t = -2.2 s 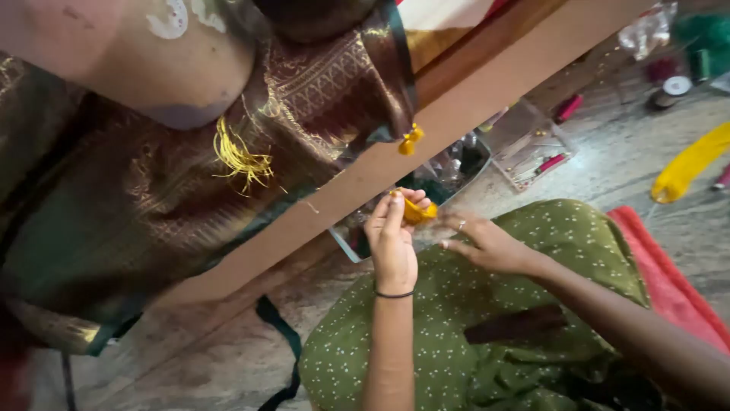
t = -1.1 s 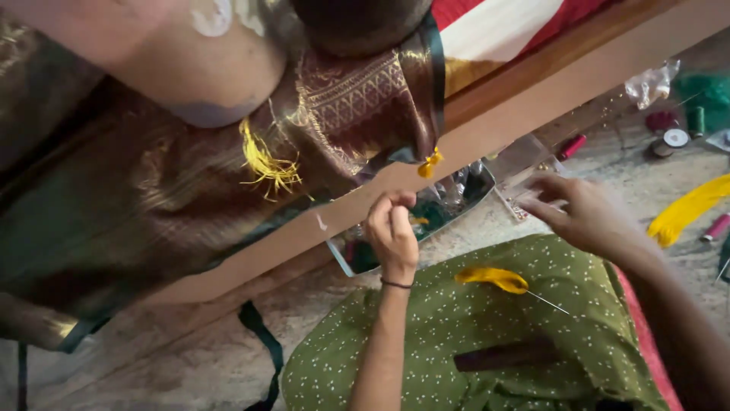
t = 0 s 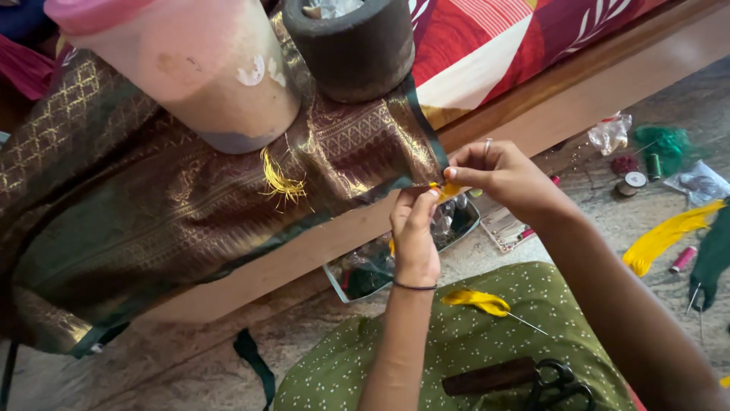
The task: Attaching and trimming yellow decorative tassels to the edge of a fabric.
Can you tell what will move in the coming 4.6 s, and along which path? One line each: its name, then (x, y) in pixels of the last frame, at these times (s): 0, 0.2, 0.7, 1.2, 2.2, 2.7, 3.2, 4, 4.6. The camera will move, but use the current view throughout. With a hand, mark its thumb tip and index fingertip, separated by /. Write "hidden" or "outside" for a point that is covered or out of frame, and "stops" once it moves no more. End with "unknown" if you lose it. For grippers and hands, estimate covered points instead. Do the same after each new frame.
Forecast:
large black-handled scissors: (542, 388) (542, 388) (542, 388) (542, 388) outside (645, 311) (608, 202) (605, 181) (597, 181)
small yellow tassel: (445, 191) (461, 180) (475, 171) (485, 175) (473, 170) (478, 179) (459, 181) stops
maroon and green saree with gold pattern: (245, 192) (249, 193) (258, 191) (288, 181) (286, 184) (281, 169) (267, 171) stops
left hand: (431, 193)/(434, 187) (444, 179)/(447, 169) (423, 174)/(447, 172) (463, 170)/(465, 170) (451, 167)/(455, 168) (465, 175)/(464, 169) (445, 182)/(435, 171) (437, 179)/(428, 176) (442, 180)/(435, 178)
right hand: (452, 173)/(447, 174) (468, 164)/(464, 163) (511, 182)/(512, 176) (574, 404)/(561, 390) outside (614, 364)/(622, 353) (634, 248)/(615, 219) (607, 221)/(595, 185) (602, 219)/(593, 193)

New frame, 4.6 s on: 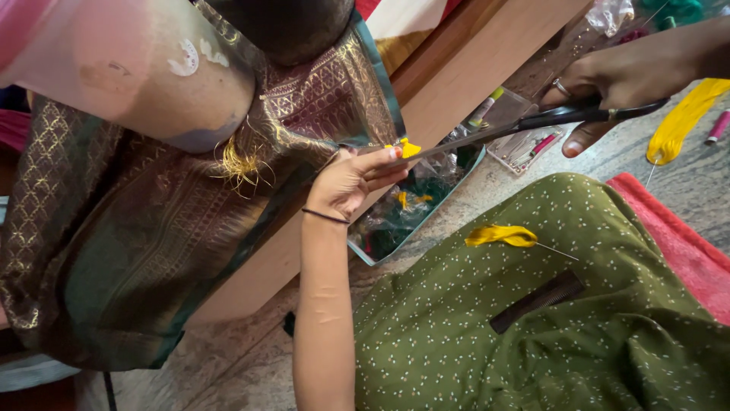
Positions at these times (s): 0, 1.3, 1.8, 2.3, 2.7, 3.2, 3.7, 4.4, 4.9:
large black-handled scissors: (527, 123) (526, 127) (538, 132) (526, 129) (539, 136) (536, 129) (536, 133) (544, 140) (540, 138)
left hand: (391, 153)/(388, 151) (390, 150)/(395, 150) (389, 153)/(396, 153) (391, 149)/(398, 148) (391, 148)/(398, 148) (394, 149)/(403, 147) (389, 152)/(396, 151) (396, 152)/(402, 150) (397, 149)/(405, 147)
right hand: (570, 151)/(562, 123) (576, 155)/(575, 132) (590, 161)/(585, 141) (570, 158)/(559, 139) (592, 163)/(584, 142) (577, 164)/(572, 142) (590, 167)/(593, 143) (596, 175)/(603, 151) (584, 173)/(594, 148)

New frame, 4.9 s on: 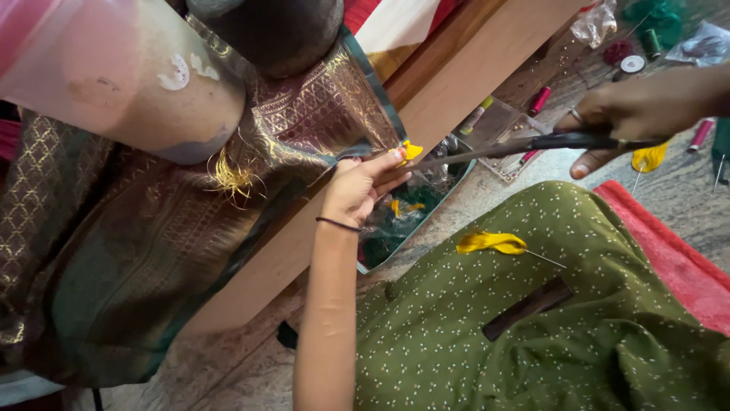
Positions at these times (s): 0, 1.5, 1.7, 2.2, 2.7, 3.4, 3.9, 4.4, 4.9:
large black-handled scissors: (536, 143) (547, 344) (547, 344) (547, 344) (547, 344) (547, 344) (575, 350) (569, 283) (491, 161)
small yellow tassel: (411, 152) (394, 160) (389, 160) (394, 144) (397, 149) (417, 144) (434, 139) (401, 132) (383, 127)
maroon and green saree with gold pattern: (205, 196) (205, 195) (206, 202) (201, 197) (204, 194) (223, 195) (227, 184) (206, 192) (183, 208)
left hand: (396, 153)/(404, 151) (392, 169)/(408, 172) (393, 169)/(409, 167) (371, 177)/(374, 176) (391, 160)/(383, 156) (416, 152)/(403, 156) (417, 131)/(408, 141) (393, 135)/(401, 129) (370, 122)/(386, 121)
right hand: (578, 178)/(588, 153) (432, 194)/(417, 182) (404, 161)/(405, 162) (393, 156)/(385, 166) (406, 155)/(399, 163) (431, 160)/(429, 158) (622, 363)/(599, 347) (595, 312)/(605, 307) (503, 241)/(535, 209)

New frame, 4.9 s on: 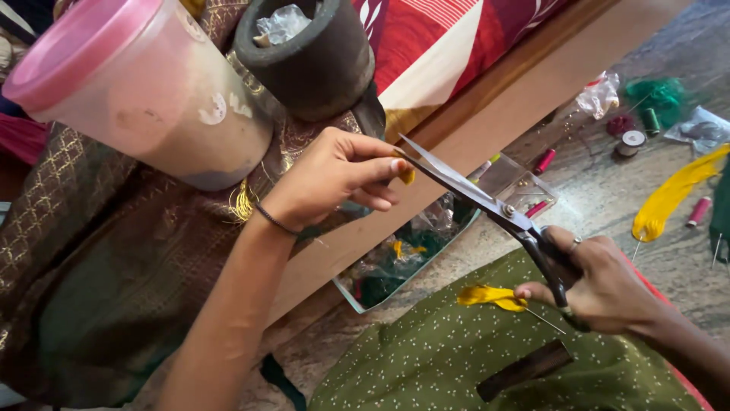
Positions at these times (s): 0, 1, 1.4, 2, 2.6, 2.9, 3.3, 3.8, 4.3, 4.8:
large black-handled scissors: (510, 213) (492, 205) (489, 202) (491, 202) (500, 207) (498, 205) (499, 206) (503, 207) (504, 203) (517, 201)
small yellow tassel: (405, 170) (390, 163) (394, 164) (396, 173) (393, 167) (392, 172) (393, 178) stops
maroon and green saree with gold pattern: (200, 234) (203, 223) (207, 220) (211, 218) (213, 219) (214, 220) (214, 219) (217, 220) stops
left hand: (393, 164)/(408, 164) (380, 164)/(393, 163) (382, 166)/(393, 166) (382, 168)/(392, 169) (382, 163)/(395, 163) (382, 168)/(396, 166) (382, 174)/(393, 173) stops
right hand: (514, 292)/(548, 262) (505, 286)/(537, 257) (503, 280)/(532, 257) (504, 275)/(544, 258) (516, 289)/(549, 265) (518, 280)/(551, 263) (520, 273)/(551, 259) (524, 287)/(549, 262) (526, 271)/(554, 253) (547, 279)/(562, 252)

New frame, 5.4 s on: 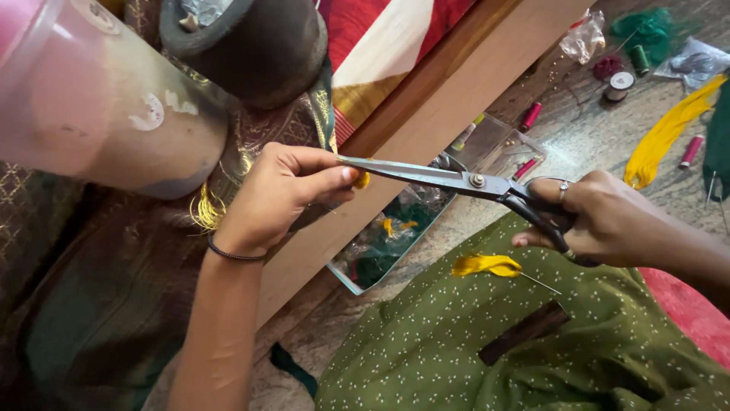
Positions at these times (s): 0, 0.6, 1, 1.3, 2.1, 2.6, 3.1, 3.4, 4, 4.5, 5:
large black-handled scissors: (479, 183) (475, 180) (486, 179) (476, 179) (547, 198) (573, 141) (543, 121) (540, 121) (527, 126) (542, 133) (525, 131)
small yellow tassel: (359, 177) (361, 175) (354, 171) (359, 174) (393, 163) (403, 160) (395, 160) (398, 162) stops
maroon and green saree with gold pattern: (177, 237) (177, 239) (173, 239) (174, 239) (203, 233) (210, 218) (210, 211) (213, 215) (203, 221) stops
left hand: (346, 172)/(357, 170) (350, 171)/(364, 164) (347, 171)/(359, 168) (349, 170)/(361, 164) (364, 167)/(371, 160) (386, 164)/(391, 159) (381, 168)/(387, 158) (383, 170)/(381, 165) (385, 173)/(391, 164) (384, 172)/(380, 169) (385, 172)/(386, 165)
right hand: (515, 245)/(541, 227) (514, 252)/(529, 221) (528, 246)/(537, 223) (514, 252)/(532, 225) (581, 248)/(603, 228) (621, 179)/(622, 153) (610, 150)/(583, 128) (603, 144)/(572, 115) (585, 153)/(568, 133) (604, 153)/(590, 125) (583, 155)/(580, 132)

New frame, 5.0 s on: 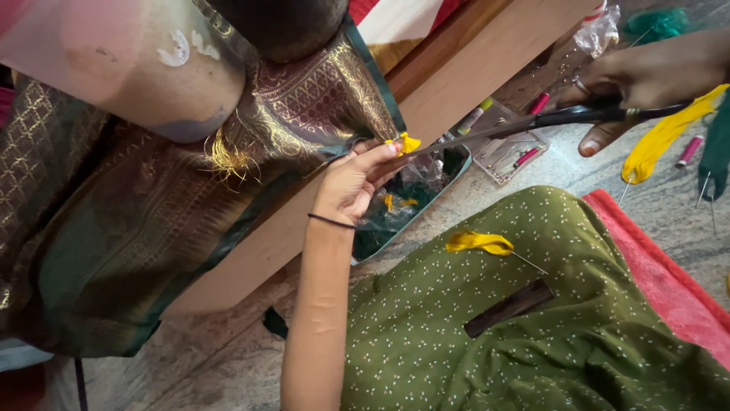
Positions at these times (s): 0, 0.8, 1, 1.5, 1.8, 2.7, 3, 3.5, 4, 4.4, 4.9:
large black-handled scissors: (536, 121) (538, 131) (536, 133) (552, 353) (547, 314) (528, 158) (509, 147) (505, 138) (496, 139) (504, 153) (496, 146)
small yellow tassel: (405, 145) (409, 148) (407, 149) (395, 146) (386, 137) (361, 154) stops
maroon and green saree with gold pattern: (203, 183) (203, 183) (201, 187) (189, 199) (192, 194) (183, 175) (179, 181) (192, 174) stops
left hand: (391, 149)/(393, 142) (394, 152)/(398, 143) (393, 154)/(396, 146) (383, 159)/(383, 150) (385, 158)/(378, 142) (345, 156)/(356, 151) (342, 160)/(353, 155) (341, 158)/(350, 155) (343, 158)/(354, 157) stops
right hand: (591, 149)/(591, 127) (592, 163)/(577, 142) (582, 170)/(574, 148) (591, 367)/(579, 354) (609, 391)/(590, 368) (598, 196)/(599, 165) (563, 181)/(564, 155) (552, 166)/(557, 143) (537, 161)/(528, 134) (547, 187)/(557, 163) (532, 179)/(565, 150)

